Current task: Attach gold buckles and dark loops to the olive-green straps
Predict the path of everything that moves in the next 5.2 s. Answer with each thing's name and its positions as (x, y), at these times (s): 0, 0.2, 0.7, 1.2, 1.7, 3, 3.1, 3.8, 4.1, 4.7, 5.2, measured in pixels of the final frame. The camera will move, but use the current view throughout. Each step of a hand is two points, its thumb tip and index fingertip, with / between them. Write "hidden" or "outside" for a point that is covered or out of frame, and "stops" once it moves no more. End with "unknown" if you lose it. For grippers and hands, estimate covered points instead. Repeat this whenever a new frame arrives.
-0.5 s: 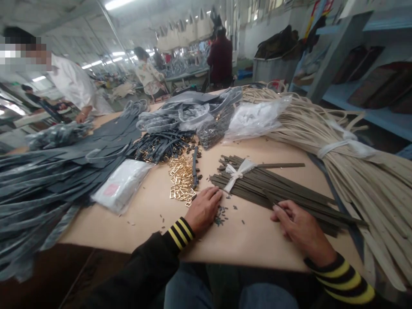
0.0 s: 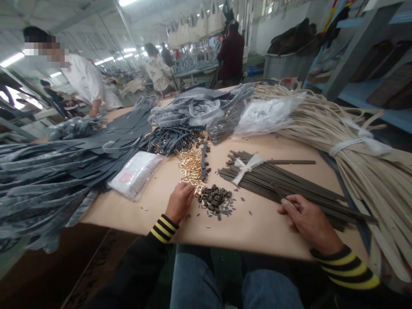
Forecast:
olive-green strap: (286, 202) (289, 203) (268, 236) (263, 266) (261, 268) (253, 268) (254, 276) (257, 293) (253, 287) (259, 293) (260, 296)
gold buckle: hidden hidden (229, 239) (247, 277) (247, 282) (242, 279) (242, 278) (258, 295) (255, 290) (254, 294) (253, 294)
left hand: (193, 190)/(196, 190) (200, 191)/(202, 193) (230, 235)/(228, 249) (250, 269)/(256, 283) (250, 273)/(257, 289) (242, 274)/(239, 288) (240, 273)/(239, 286) (255, 291)/(255, 305) (253, 284)/(252, 299) (250, 285)/(248, 289) (246, 280)/(244, 286)
right hand: (281, 201)/(284, 205) (281, 200)/(284, 205) (267, 240)/(268, 248) (255, 272)/(255, 275) (252, 274)/(254, 279) (257, 273)/(255, 277) (259, 279)/(260, 290) (258, 293)/(260, 300) (256, 295)/(251, 281) (258, 295)/(253, 294) (255, 296)/(254, 296)

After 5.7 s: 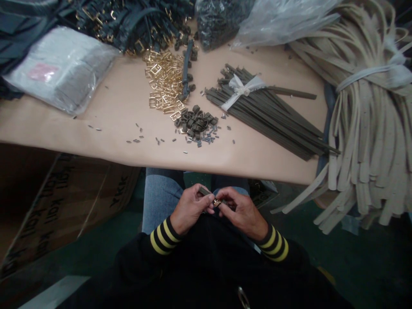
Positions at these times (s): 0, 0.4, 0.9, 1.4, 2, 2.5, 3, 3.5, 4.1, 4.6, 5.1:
olive-green strap: (223, 202) (224, 202) (223, 201) (221, 200) (211, 198) (213, 205) (213, 212) (218, 213) (217, 213) (220, 214) (222, 215)
gold buckle: (217, 203) (217, 202) (217, 202) (216, 202) (215, 200) (221, 209) (219, 215) (213, 215) (210, 215) (214, 216) hidden
left hand: (219, 196)/(210, 199) (218, 197)/(211, 197) (218, 202)/(209, 197) (216, 200)/(208, 198) (211, 199)/(212, 201) (214, 212)/(224, 205) (212, 215)/(214, 216) (214, 217)/(212, 218) (213, 216)/(208, 214) (216, 219)/(211, 208) (213, 220)/(205, 209)
right hand: (219, 204)/(215, 202) (220, 203)/(216, 199) (218, 204)/(216, 199) (217, 204)/(215, 200) (213, 200)/(217, 195) (217, 207)/(221, 215) (215, 217)/(217, 222) (214, 216)/(213, 222) (217, 216)/(212, 220) (216, 218)/(213, 224) (214, 222)/(214, 221)

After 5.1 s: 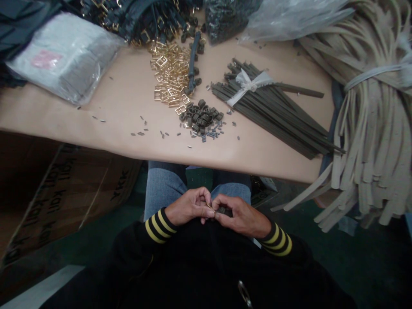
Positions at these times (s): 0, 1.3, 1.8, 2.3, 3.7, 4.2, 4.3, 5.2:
olive-green strap: (224, 209) (210, 192) (207, 192) (204, 193) (223, 205) (224, 204) (224, 205) (213, 205)
left hand: (216, 214)/(208, 203) (201, 192)/(200, 196) unknown
right hand: (216, 216)/(216, 215) (209, 189)/(203, 179) (80, 146)/(73, 141) (212, 159)/(212, 156) (221, 205)/(217, 207) (219, 208)/(213, 204) (218, 208)/(214, 207) (213, 206)/(216, 210)

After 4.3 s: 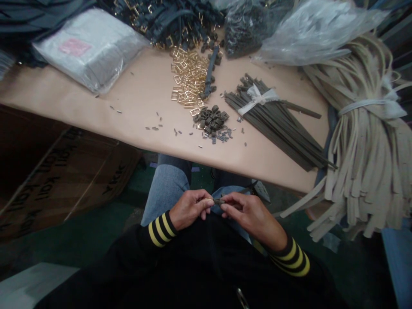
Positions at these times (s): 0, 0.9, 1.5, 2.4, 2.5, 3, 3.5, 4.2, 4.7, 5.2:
olive-green strap: (229, 204) (218, 203) (216, 203) (223, 201) (223, 201) (219, 205) (217, 207) (216, 192) (347, 86) (308, 136)
gold buckle: hidden (207, 202) (201, 202) (199, 197) (199, 198) (201, 199) (203, 202) (268, 130) (317, 76) (297, 100)
bundle of olive-green straps: (277, 124) (277, 124) (277, 124) (277, 124) (277, 124) (277, 124) (277, 124) (277, 124) (277, 124) (262, 134)
left hand: (214, 201)/(212, 207) (218, 206)/(217, 204) (208, 204)/(212, 205) (213, 199)/(213, 199) (212, 198)/(213, 200) (210, 200)/(210, 202) (211, 203)/(210, 208) (217, 194)/(222, 191) (220, 141)/(226, 134) (222, 139)/(224, 135)
right hand: (222, 207)/(218, 206) (218, 205)/(221, 208) (217, 204)/(217, 208) (220, 207)/(215, 201) (219, 207)/(214, 199) (221, 210)/(222, 217) (218, 208)/(222, 216) (212, 203)/(217, 212) (325, 90)/(317, 99) (288, 113)/(286, 120)

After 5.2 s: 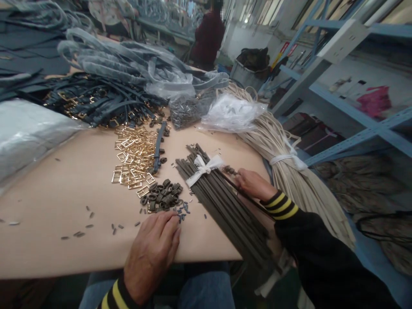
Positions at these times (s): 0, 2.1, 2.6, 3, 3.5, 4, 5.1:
olive-green strap: (243, 193) (243, 193) (238, 182) (216, 236) (190, 305) (184, 306) (177, 300)
left hand: (178, 229)/(181, 221) (201, 155)/(203, 149) (220, 226)/(222, 203) (196, 224)/(196, 239) (183, 297)/outside outside outside/(171, 295)
right hand: (238, 174)/(239, 178) (260, 107)/(262, 100) (236, 174)/(237, 175) (232, 259)/(236, 262) outside outside outside

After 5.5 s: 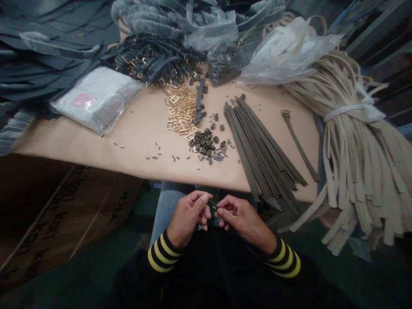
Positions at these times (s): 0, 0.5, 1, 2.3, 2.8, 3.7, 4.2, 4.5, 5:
olive-green strap: (215, 208) (214, 207) (217, 190) (233, 187) (239, 213) (229, 208) (224, 197) (226, 177) (231, 181)
left hand: (209, 195)/(211, 201) (206, 199)/(205, 196) (212, 191)/(210, 189) (210, 188)/(211, 184) (220, 213)/(224, 211) (218, 200)/(214, 201) (211, 189)/(207, 201) (198, 152)/(201, 150) (193, 142)/(194, 145)
right hand: (215, 211)/(218, 212) (215, 212)/(215, 212) (218, 199)/(220, 203) (228, 195)/(229, 199) (236, 216)/(239, 219) (225, 211)/(227, 215) (221, 205)/(225, 207) (223, 188)/(225, 191) (225, 190)/(225, 191)

